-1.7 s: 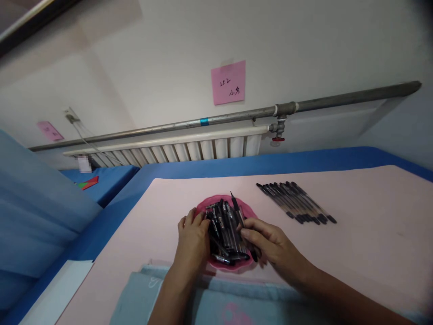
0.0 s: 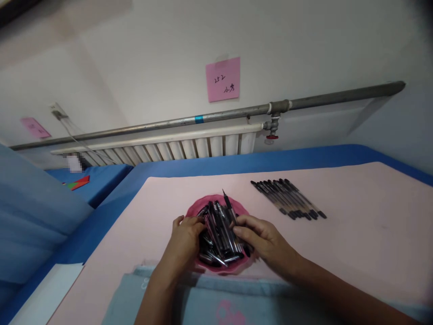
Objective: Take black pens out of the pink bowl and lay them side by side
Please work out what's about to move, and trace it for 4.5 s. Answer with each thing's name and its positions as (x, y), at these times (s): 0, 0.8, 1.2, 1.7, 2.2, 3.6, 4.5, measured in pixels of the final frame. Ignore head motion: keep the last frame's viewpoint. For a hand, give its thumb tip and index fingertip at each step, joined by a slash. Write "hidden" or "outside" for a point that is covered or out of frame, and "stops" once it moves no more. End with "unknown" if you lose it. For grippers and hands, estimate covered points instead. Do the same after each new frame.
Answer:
black pen: (236, 225) (235, 224) (234, 225) (233, 225) (232, 226) (233, 238) (231, 236)
left hand: (200, 227)/(212, 229) (204, 217)/(205, 219) (204, 215)/(206, 218) (203, 217)/(206, 216) (199, 218)/(204, 220) (199, 215)/(199, 210) (201, 214)/(195, 208)
right hand: (233, 227)/(233, 232) (232, 227)/(232, 232) (232, 228)/(232, 233) (234, 229)/(231, 233) (232, 231)/(231, 236) (225, 240)/(221, 241) (227, 236)/(228, 244)

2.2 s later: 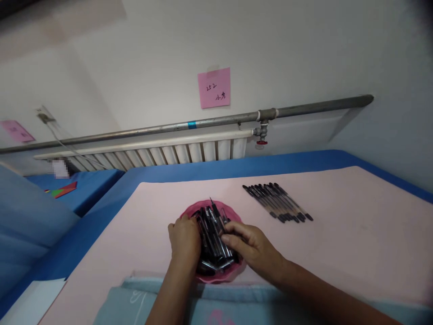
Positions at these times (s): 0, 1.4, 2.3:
black pen: (223, 231) (224, 243) (223, 241)
left hand: (191, 224)/(196, 226) (190, 221)/(190, 216) (192, 221)/(186, 214)
right hand: (223, 236)/(222, 241) (216, 246)/(213, 247) (218, 242)/(219, 250)

